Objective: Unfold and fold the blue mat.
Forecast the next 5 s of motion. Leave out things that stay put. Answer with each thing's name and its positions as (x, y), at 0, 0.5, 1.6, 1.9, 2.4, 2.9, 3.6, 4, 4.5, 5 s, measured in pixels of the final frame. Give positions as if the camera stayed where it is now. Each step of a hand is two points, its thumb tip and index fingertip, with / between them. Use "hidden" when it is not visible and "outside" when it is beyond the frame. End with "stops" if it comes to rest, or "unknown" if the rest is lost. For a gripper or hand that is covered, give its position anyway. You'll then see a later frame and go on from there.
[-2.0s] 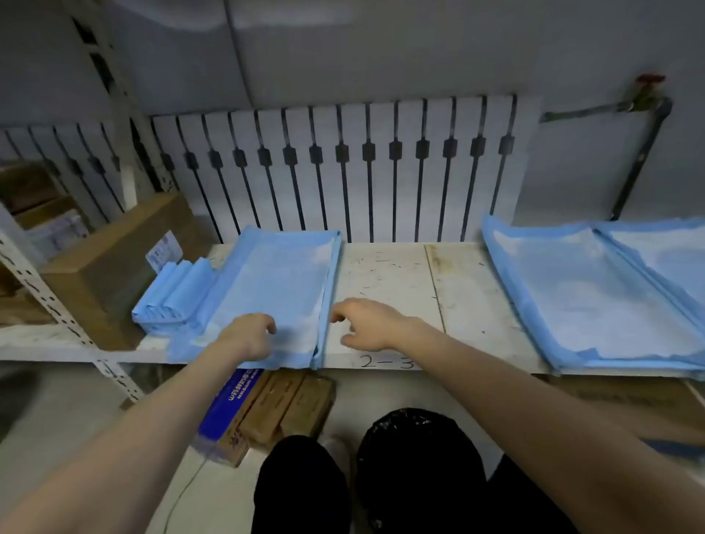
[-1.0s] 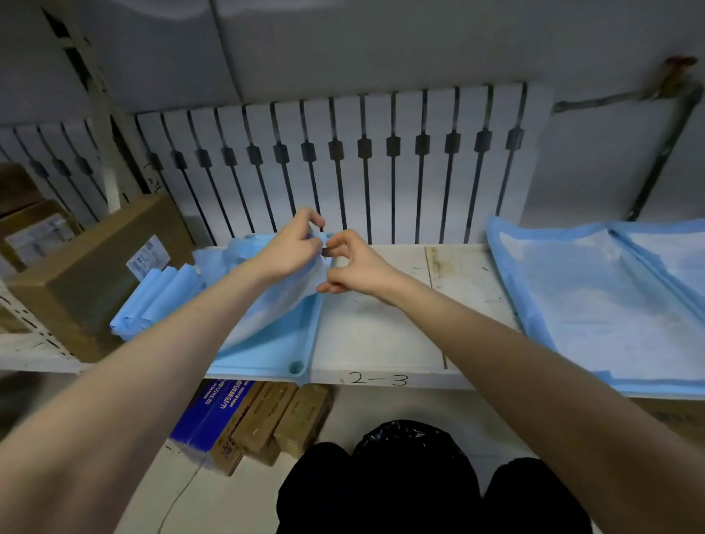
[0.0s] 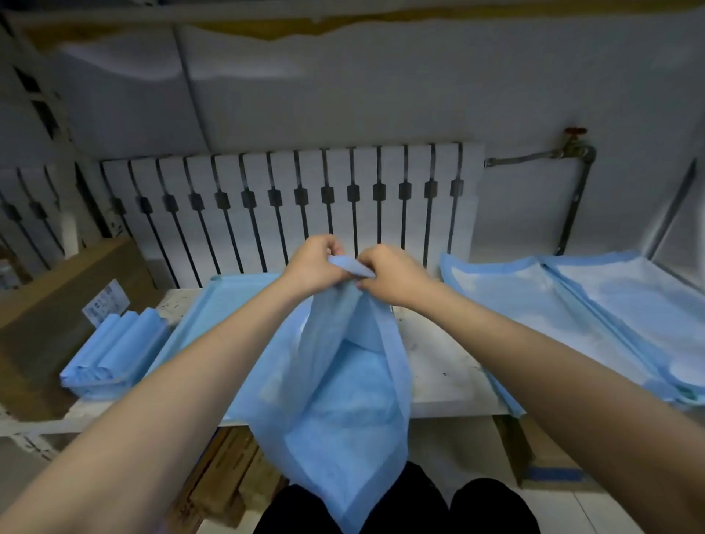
blue absorbent mat: (334, 380) (348, 356) (364, 263) (360, 193) (360, 371) (351, 353) (342, 345) (340, 343) (344, 338) (343, 337)
left hand: (353, 271)/(343, 265) (295, 328)/(296, 326) (313, 162)/(313, 153) (239, 141)/(250, 135) (258, 348)/(254, 358) (249, 304)/(252, 312) (264, 292)/(247, 301) (262, 343)/(244, 346) (245, 388)/(234, 392) (254, 365)/(243, 372)
right hand: (362, 283)/(362, 283) (427, 246)/(442, 251) (437, 189)/(434, 183) (496, 165)/(485, 156) (497, 373)/(496, 378) (458, 311)/(450, 317) (412, 291)/(424, 297) (424, 318)/(443, 308) (454, 359)/(455, 356) (448, 352)/(450, 361)

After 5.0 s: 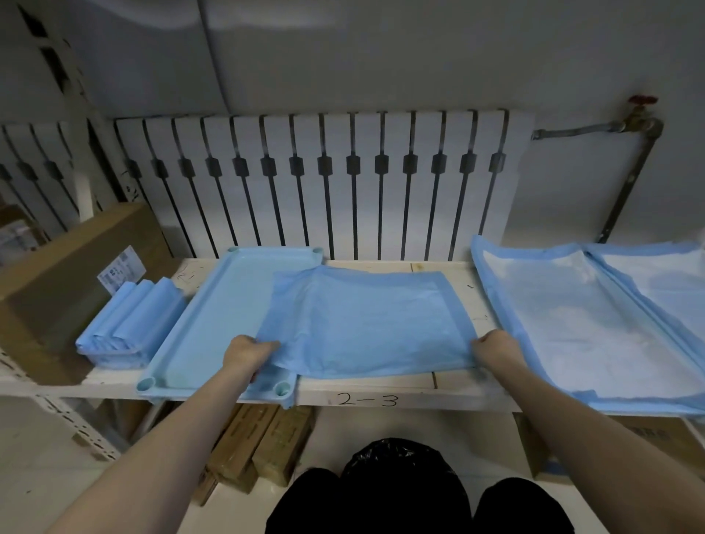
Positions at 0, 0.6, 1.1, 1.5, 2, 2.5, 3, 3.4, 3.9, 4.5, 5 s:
blue absorbent mat: (366, 322) (365, 336) (359, 356) stops
left hand: (272, 346)/(260, 352) (242, 357)/(241, 363) (266, 358)/(255, 356) (280, 339)/(269, 342) (294, 300)/(285, 305) (290, 281)/(287, 278) (285, 283)/(292, 281) (283, 288)/(285, 292) (288, 273)/(284, 289) (275, 276)/(276, 281) (280, 283)/(276, 281)
right hand: (478, 345)/(479, 354) (492, 361)/(495, 359) (445, 357)/(439, 345) (355, 332)/(344, 335) (324, 295)/(325, 276) (308, 279)/(313, 282) (284, 278)/(284, 276) (297, 280)/(296, 281) (303, 277)/(304, 278) (284, 270)/(288, 273) (280, 281)/(284, 265)

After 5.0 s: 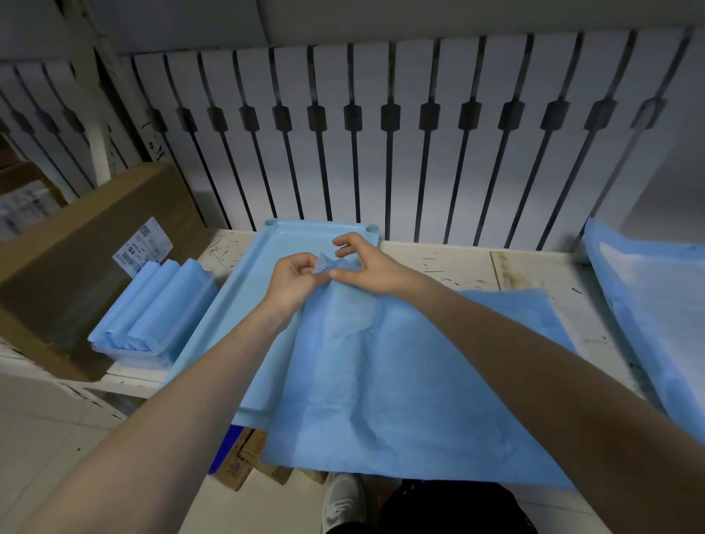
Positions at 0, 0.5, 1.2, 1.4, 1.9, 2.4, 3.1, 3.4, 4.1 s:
blue absorbent mat: (424, 380) (423, 370) (425, 376) (436, 377) (436, 377) (437, 380) (443, 385) (447, 385) (482, 393)
left hand: (328, 277)/(325, 276) (311, 263)/(302, 262) (325, 278)/(313, 259) (376, 294)/(376, 272) (447, 403)/(438, 383) (458, 481)/(437, 374) (317, 392)/(285, 391) (328, 379)/(307, 360) (398, 353)/(390, 317)
right hand: (329, 274)/(333, 251) (432, 290)/(454, 282) (434, 337)/(429, 313) (506, 334)/(509, 322) (625, 431)/(619, 432) (636, 460)/(619, 453) (380, 487)/(360, 431) (339, 475)/(336, 409) (495, 334)/(503, 361)

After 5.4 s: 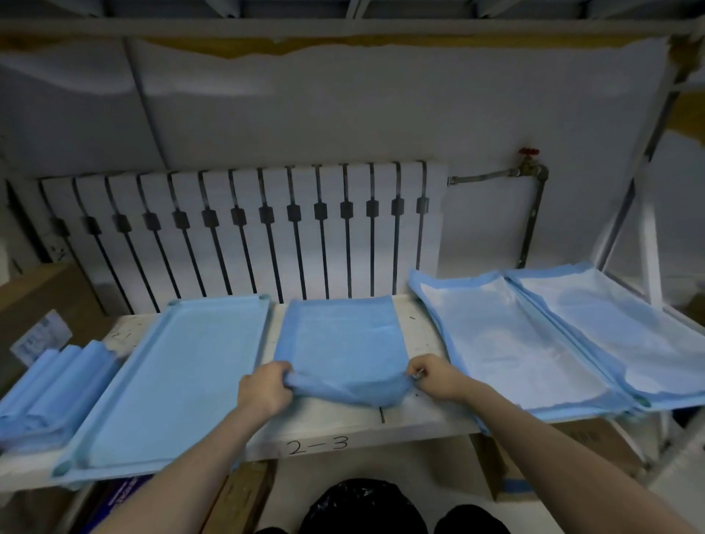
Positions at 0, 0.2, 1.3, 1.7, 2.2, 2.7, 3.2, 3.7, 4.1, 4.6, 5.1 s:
blue absorbent mat: (344, 350) (345, 362) (345, 395) (345, 395) (344, 387) (348, 385) (343, 378) (346, 355) (345, 346) stops
left hand: (280, 385)/(289, 384) (281, 414)/(285, 412) (321, 353)/(313, 338) (320, 345)/(308, 340) (324, 388)/(328, 373) (295, 430)/(290, 428) (344, 459)/(330, 421) (308, 380)/(314, 373) (308, 343)/(317, 339) (286, 344)/(285, 340) (310, 351)/(308, 339)
right hand: (426, 380)/(417, 389) (432, 394)/(419, 405) (385, 328)/(393, 315) (355, 317)/(352, 307) (361, 373)/(349, 358) (438, 423)/(414, 403) (415, 413)/(424, 421) (411, 349)/(423, 361) (403, 331)/(408, 341) (406, 345)/(408, 343) (407, 350)/(408, 333)

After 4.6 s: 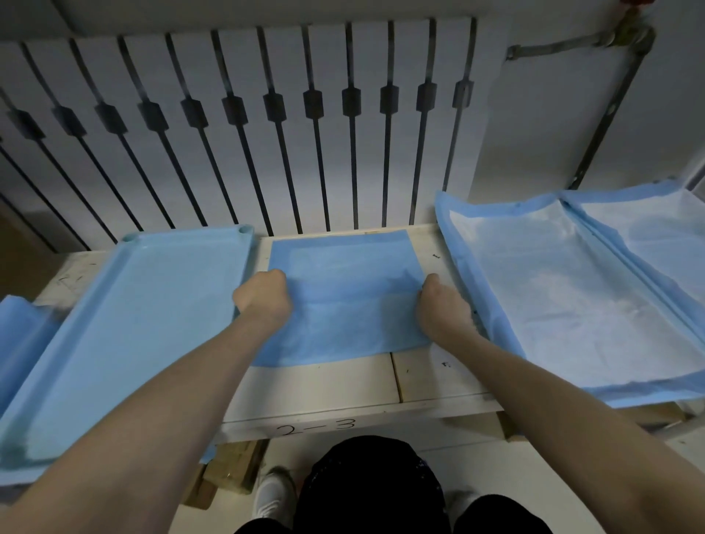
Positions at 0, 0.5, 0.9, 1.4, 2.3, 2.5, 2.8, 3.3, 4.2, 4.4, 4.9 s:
blue absorbent mat: (346, 297) (347, 297) (347, 294) (346, 294) (345, 298) (346, 295) (345, 287) (338, 305) (327, 308) stops
left hand: (273, 295)/(272, 288) (304, 305)/(301, 289) (341, 325)/(332, 299) (317, 327)/(318, 303) (318, 367)/(324, 343) (328, 359)/(322, 338) (310, 333)/(317, 327) (298, 329)/(303, 335) (269, 279)/(274, 279) (261, 283)/(265, 282) (331, 317)/(324, 293)
right hand: (431, 295)/(432, 292) (431, 302)/(434, 279) (346, 325)/(343, 303) (392, 314)/(379, 283) (413, 343)/(408, 344) (410, 343)/(410, 346) (407, 316)/(406, 316) (425, 305)/(432, 311) (399, 270)/(403, 279) (391, 269)/(400, 279) (396, 280)/(400, 265)

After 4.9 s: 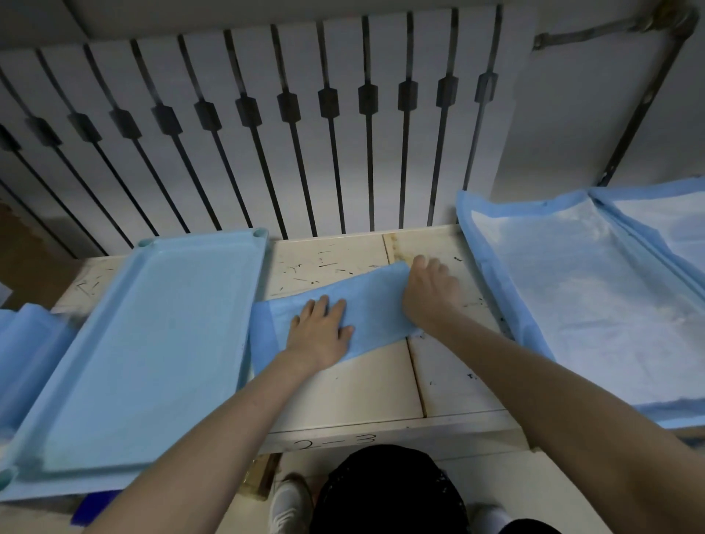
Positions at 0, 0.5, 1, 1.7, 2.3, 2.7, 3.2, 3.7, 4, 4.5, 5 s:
blue absorbent mat: (344, 315) (344, 316) (346, 315) (350, 316) (344, 323) (376, 331) (377, 188) (390, 332) stops
left hand: (349, 325)/(341, 299) (319, 327)/(302, 303) (317, 336)/(318, 332) (329, 348)/(341, 333) (337, 281)/(311, 248) (354, 277)/(356, 257) (334, 175)/(332, 161) (316, 362)/(345, 377) (352, 356)/(361, 322) (357, 366)/(361, 326) (356, 358)/(362, 327)
right hand: (417, 286)/(420, 269) (351, 300)/(351, 276) (349, 321)/(335, 296) (433, 313)/(440, 316) (395, 286)/(398, 277) (395, 259)/(385, 258) (420, 181)/(416, 166) (450, 339)/(426, 350) (390, 353)/(378, 325) (368, 299)/(358, 278) (411, 314)/(393, 295)

